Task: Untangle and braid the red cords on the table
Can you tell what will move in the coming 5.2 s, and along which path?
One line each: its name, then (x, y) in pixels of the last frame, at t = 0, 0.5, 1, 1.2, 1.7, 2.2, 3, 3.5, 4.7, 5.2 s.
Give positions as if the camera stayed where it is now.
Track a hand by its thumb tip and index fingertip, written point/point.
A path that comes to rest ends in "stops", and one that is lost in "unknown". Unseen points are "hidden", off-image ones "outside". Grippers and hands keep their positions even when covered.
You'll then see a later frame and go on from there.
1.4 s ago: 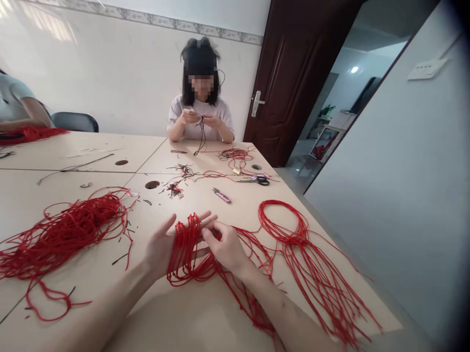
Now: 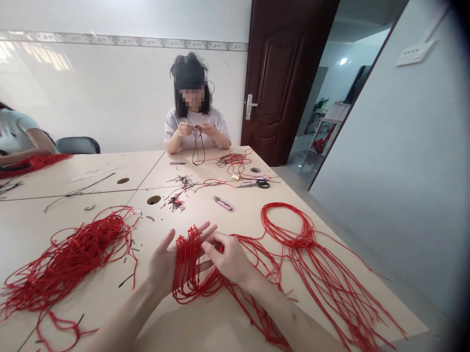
bundle of knotted red cords: (204, 277) (200, 277) (202, 279) (200, 279) (203, 282) (202, 281) (200, 284) (200, 284) outside outside
left hand: (177, 227)/(206, 220) (179, 230)/(207, 222) (178, 230)/(207, 222) (179, 229)/(209, 221) (181, 232)/(210, 225) (181, 232)/(210, 224) (179, 231)/(208, 224) (186, 236)/(216, 234) unknown
right hand: (205, 244)/(201, 249) (204, 246)/(201, 252) (200, 249)/(201, 252) (205, 245)/(203, 248) (200, 249)/(199, 252) (203, 246)/(200, 249) (203, 246)/(197, 245) (221, 232)/(213, 224) (213, 345)/(209, 344) unknown

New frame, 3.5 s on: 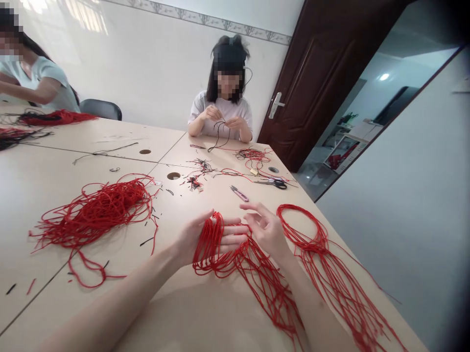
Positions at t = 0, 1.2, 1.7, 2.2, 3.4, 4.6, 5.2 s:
bundle of knotted red cords: (223, 257) outside outside outside outside outside (223, 287)
right hand: (248, 216)/(240, 207) (258, 306)/(253, 305) unknown

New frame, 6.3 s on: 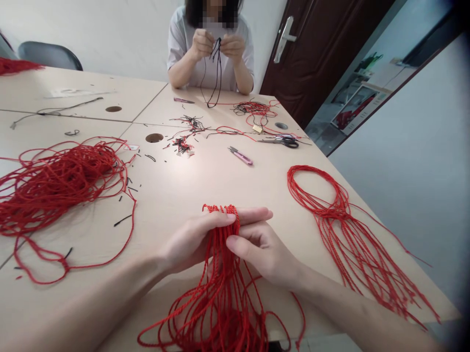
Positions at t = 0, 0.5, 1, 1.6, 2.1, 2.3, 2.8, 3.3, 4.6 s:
bundle of knotted red cords: (224, 288) (222, 290) (222, 289) (223, 289) (224, 290) (223, 290) (225, 294) (224, 291) (215, 271)
left hand: (237, 217)/(269, 217) (233, 216)/(266, 216) (236, 217)/(265, 217) (239, 221)/(267, 219) (237, 213)/(266, 216) (235, 212)/(265, 218) (239, 215)/(266, 213) (235, 208)/(264, 213) (239, 225)/(264, 217)
right hand: (223, 240)/(225, 271) (220, 239)/(216, 267) (225, 235)/(213, 268) (219, 244)/(211, 270) (223, 238)/(211, 266) (227, 234)/(214, 271) (232, 223)/(222, 263) (220, 241)/(208, 258) (213, 244)/(217, 255)

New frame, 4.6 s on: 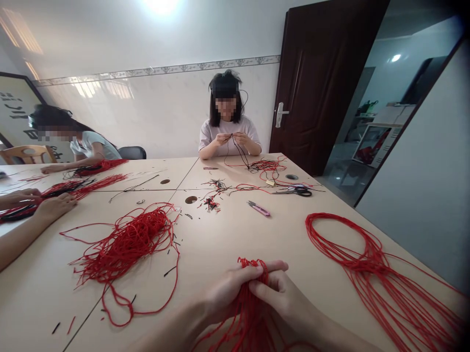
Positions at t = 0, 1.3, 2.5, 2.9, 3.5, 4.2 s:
bundle of knotted red cords: (248, 313) (251, 311) (248, 284) (247, 316) (264, 351) (262, 330)
left hand: (263, 270)/(284, 265) (261, 269)/(283, 264) (243, 260)/(267, 254) (239, 257)/(249, 236) (264, 251)/(272, 241) (258, 254)/(274, 252)

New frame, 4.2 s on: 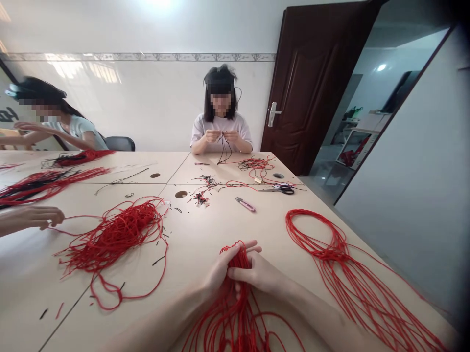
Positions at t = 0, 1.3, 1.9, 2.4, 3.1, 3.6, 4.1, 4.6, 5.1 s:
bundle of knotted red cords: (239, 308) (233, 307) (233, 309) (240, 320) (237, 320) (240, 315) (235, 311) stops
left hand: (240, 245)/(255, 243) (241, 246)/(256, 245) (241, 248)/(257, 245) (243, 245)/(256, 242) (241, 241)/(258, 240) (240, 239)/(258, 242) (238, 238)/(260, 245) (242, 243)/(262, 248) (244, 244)/(264, 251)
right hand: (224, 274)/(236, 286) (227, 276)/(233, 279) (226, 274)/(234, 282) (226, 276)/(237, 282) (234, 273)/(233, 279) (230, 273)/(229, 280) (234, 259)/(228, 276) (232, 261)/(231, 279) (233, 263)/(241, 281)

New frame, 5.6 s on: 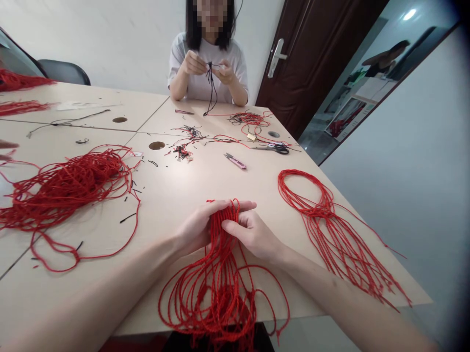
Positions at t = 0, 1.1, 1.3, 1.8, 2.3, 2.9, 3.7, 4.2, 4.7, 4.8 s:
bundle of knotted red cords: (219, 270) (218, 269) (217, 267) (211, 270) (213, 270) (211, 263) (214, 266) (219, 274) (218, 273) (215, 273)
left hand: (232, 201)/(254, 206) (229, 198)/(245, 196) (229, 198)/(245, 197) (228, 204)/(248, 201) (229, 205)/(251, 202) (229, 204)/(247, 201) (231, 202)/(247, 198) stops
right hand: (217, 223)/(226, 241) (230, 208)/(227, 218) (229, 207)/(225, 219) (225, 213)/(225, 227) (225, 212)/(228, 229) (223, 212)/(229, 229) (226, 207)/(235, 228) (227, 208)/(228, 226) (229, 210)/(231, 228) (231, 210)/(232, 228)

